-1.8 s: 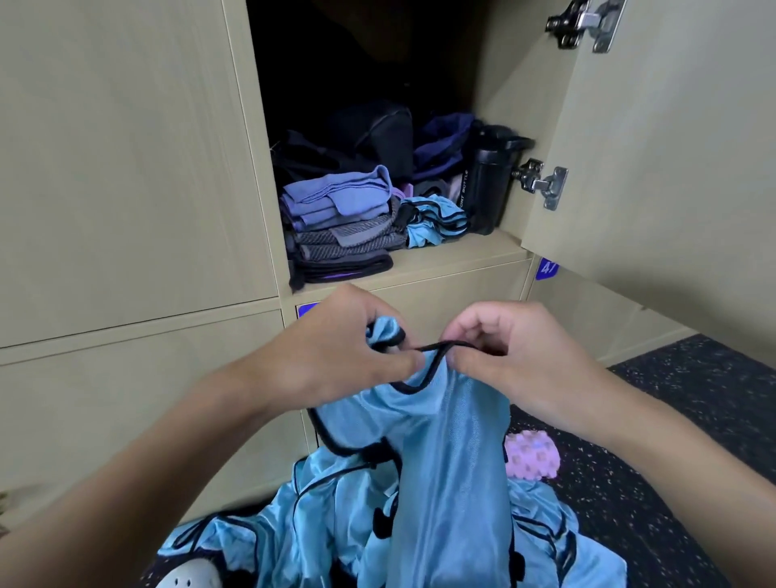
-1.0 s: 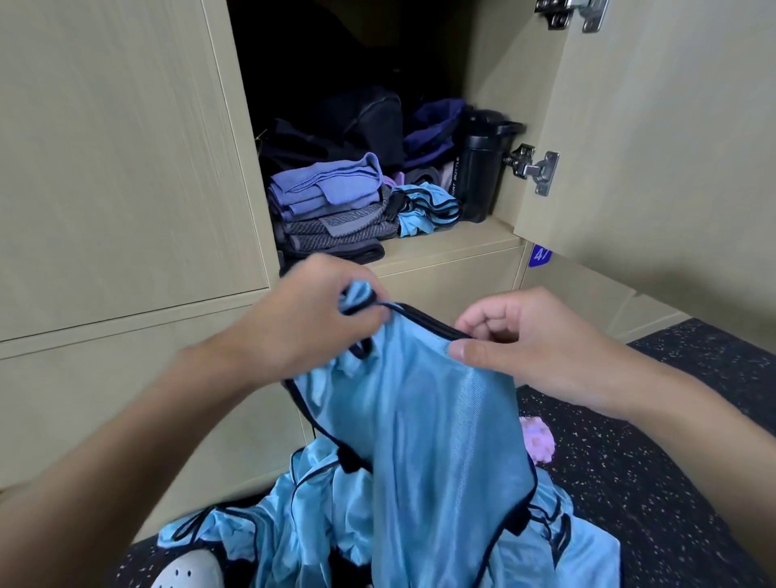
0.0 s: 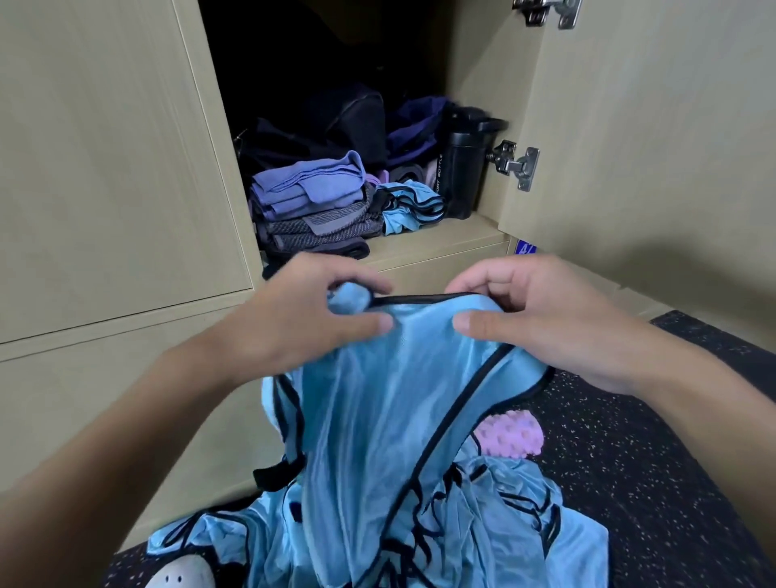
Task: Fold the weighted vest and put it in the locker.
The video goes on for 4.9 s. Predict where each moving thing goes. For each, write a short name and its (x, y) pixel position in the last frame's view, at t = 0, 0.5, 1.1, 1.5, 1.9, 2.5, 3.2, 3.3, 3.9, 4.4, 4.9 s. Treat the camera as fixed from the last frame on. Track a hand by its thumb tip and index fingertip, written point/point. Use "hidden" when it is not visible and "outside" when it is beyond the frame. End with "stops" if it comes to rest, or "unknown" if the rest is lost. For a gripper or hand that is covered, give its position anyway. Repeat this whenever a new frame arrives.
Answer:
light blue vest with black trim: (382, 418) (384, 419) (398, 410) (390, 405) (385, 394) (397, 390) (382, 407) (381, 412) (412, 406) (429, 407) (441, 392)
left hand: (394, 318)/(398, 293) (410, 299)/(400, 309) (420, 285)/(419, 292) (441, 284)/(421, 275) (402, 247)/(390, 293) (391, 242)/(383, 270) (429, 277)/(435, 284) (435, 282)/(440, 291) (383, 248)/(407, 218) (432, 258)/(440, 204) (442, 247)/(428, 251)
right hand: (451, 324)/(439, 305) (455, 329)/(443, 287) (457, 291)/(453, 255) (477, 292)/(471, 282) (454, 271)/(463, 263) (472, 259)/(477, 275) (473, 282)/(457, 239) (456, 296)/(445, 223) (479, 307)/(460, 303) (442, 285)/(435, 286) (450, 247)/(454, 242)

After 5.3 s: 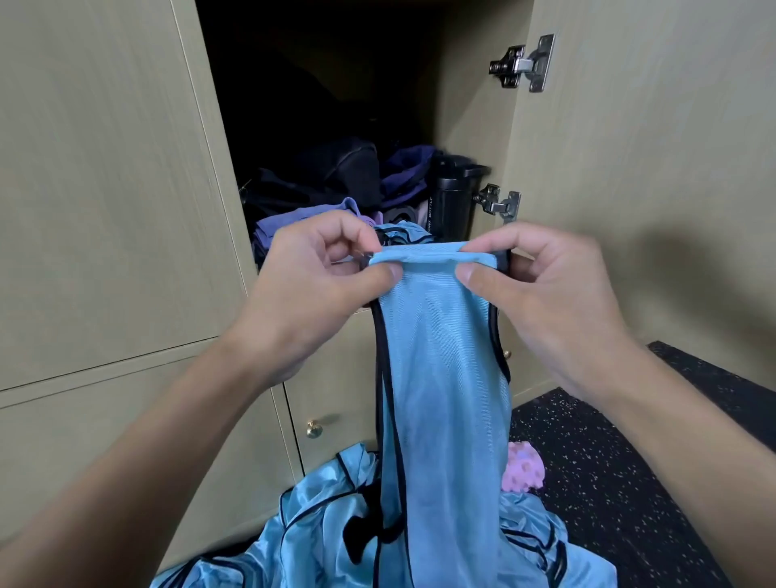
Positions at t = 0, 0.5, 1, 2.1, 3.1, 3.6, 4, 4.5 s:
light blue vest with black trim: (439, 406) (427, 401) (428, 395) (423, 427) (437, 432) (392, 393) (405, 400) (422, 427)
left hand: (397, 273)/(381, 262) (407, 264)/(379, 211) (393, 262)/(358, 212) (421, 334)/(362, 261) (446, 327)/(383, 232) (376, 274)/(315, 212) (372, 271)/(304, 228) (403, 306)/(315, 271)
right hand: (452, 268)/(457, 259) (461, 271)/(449, 257) (451, 297)/(439, 277) (440, 302)/(474, 213) (434, 322)/(466, 214) (429, 336)/(466, 250) (425, 326)/(462, 234) (433, 319)/(483, 222)

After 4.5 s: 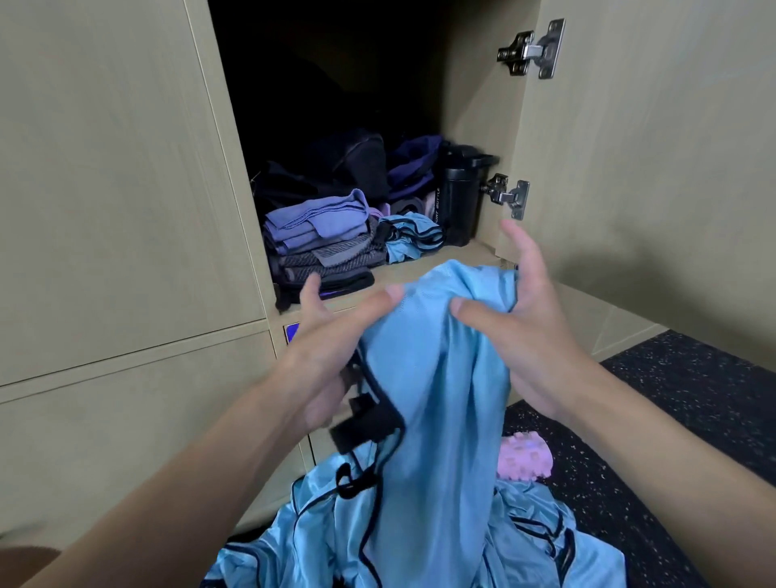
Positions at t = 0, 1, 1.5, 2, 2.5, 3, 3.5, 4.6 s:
light blue vest with black trim: (434, 412) (421, 426) (409, 408) (454, 423) (398, 392) (422, 374) (426, 405) (429, 416)
left hand: (415, 294)/(326, 262) (439, 344)/(367, 232) (389, 302)/(352, 238) (423, 343)/(359, 261) (359, 290)/(353, 251) (376, 304)/(348, 252) (390, 346)/(387, 293) (439, 327)/(405, 298)
right hand: (445, 306)/(494, 210) (429, 318)/(474, 220) (423, 333)/(463, 230) (438, 306)/(497, 213) (483, 283)/(489, 248) (485, 296)/(495, 255) (460, 329)/(461, 288) (438, 332)/(408, 326)

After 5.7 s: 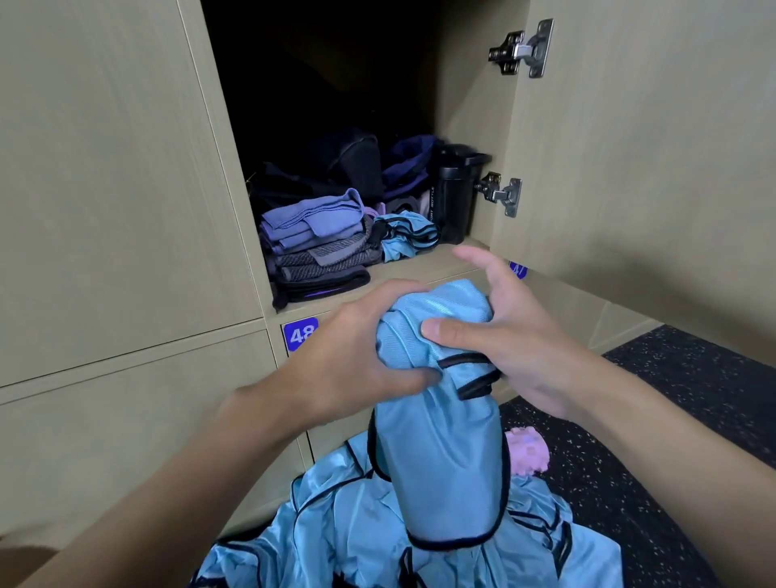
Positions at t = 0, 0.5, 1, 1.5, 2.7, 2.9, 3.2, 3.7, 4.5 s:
light blue vest with black trim: (439, 406) (430, 350) (438, 338) (433, 330) (406, 181) (395, 195) (392, 197) (388, 204) (402, 203)
left hand: (444, 379)/(436, 289) (411, 299)/(381, 261) (452, 379)/(418, 244) (414, 358)/(412, 259) (406, 194)/(397, 151) (393, 212)/(386, 172) (392, 216)/(384, 178) (386, 211)/(379, 194) (387, 205)/(385, 182)
right hand: (421, 334)/(444, 246) (416, 345)/(441, 220) (427, 348)/(423, 274) (436, 348)/(419, 277) (419, 182)/(436, 153) (405, 196)/(415, 168) (387, 209)/(403, 186) (387, 221)/(404, 198) (399, 217)/(421, 189)

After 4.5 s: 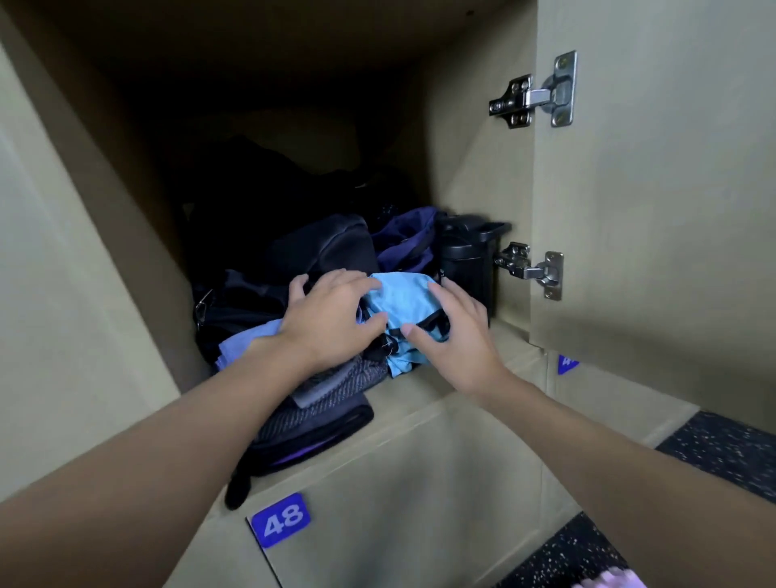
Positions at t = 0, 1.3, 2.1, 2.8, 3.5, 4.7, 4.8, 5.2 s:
left hand: (385, 310)/(379, 277) outside outside outside outside outside/(389, 512) outside/(442, 583) outside
right hand: (403, 322)/(428, 279) outside outside outside/(410, 580) outside outside outside outside/(543, 584)

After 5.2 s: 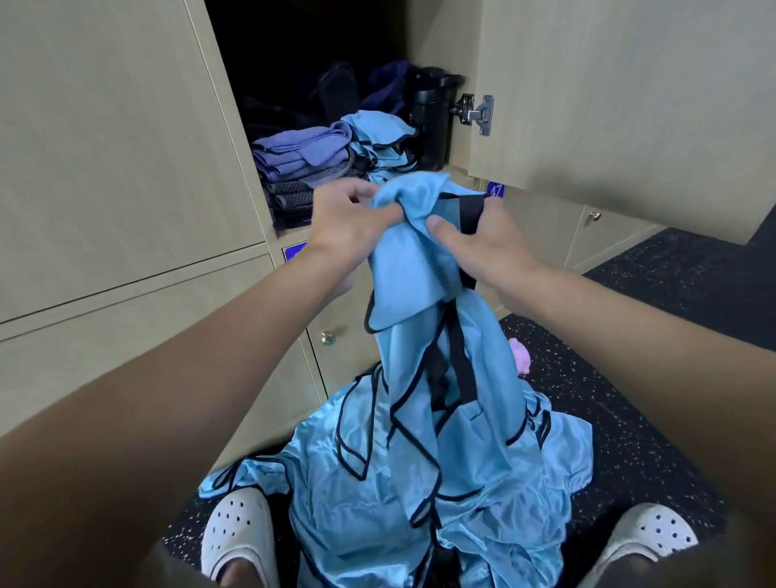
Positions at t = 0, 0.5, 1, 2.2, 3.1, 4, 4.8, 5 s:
light blue vest with black trim: (434, 346) (396, 309) (390, 318) (399, 340) (411, 359) (422, 366) (424, 385) (415, 386)
left hand: (407, 214)/(393, 205) (381, 170)/(358, 161) (370, 169)/(336, 154) (358, 185)/(368, 185) (391, 195)/(383, 186) (400, 226)/(410, 211) (394, 222)/(444, 194) (423, 228)/(436, 212)
right hand: (423, 214)/(444, 217) (416, 255)/(415, 254) (412, 267)/(415, 270) (430, 237)/(436, 259) (434, 227)/(444, 181) (469, 182)/(484, 213) (426, 242)/(428, 241) (424, 232)/(447, 260)

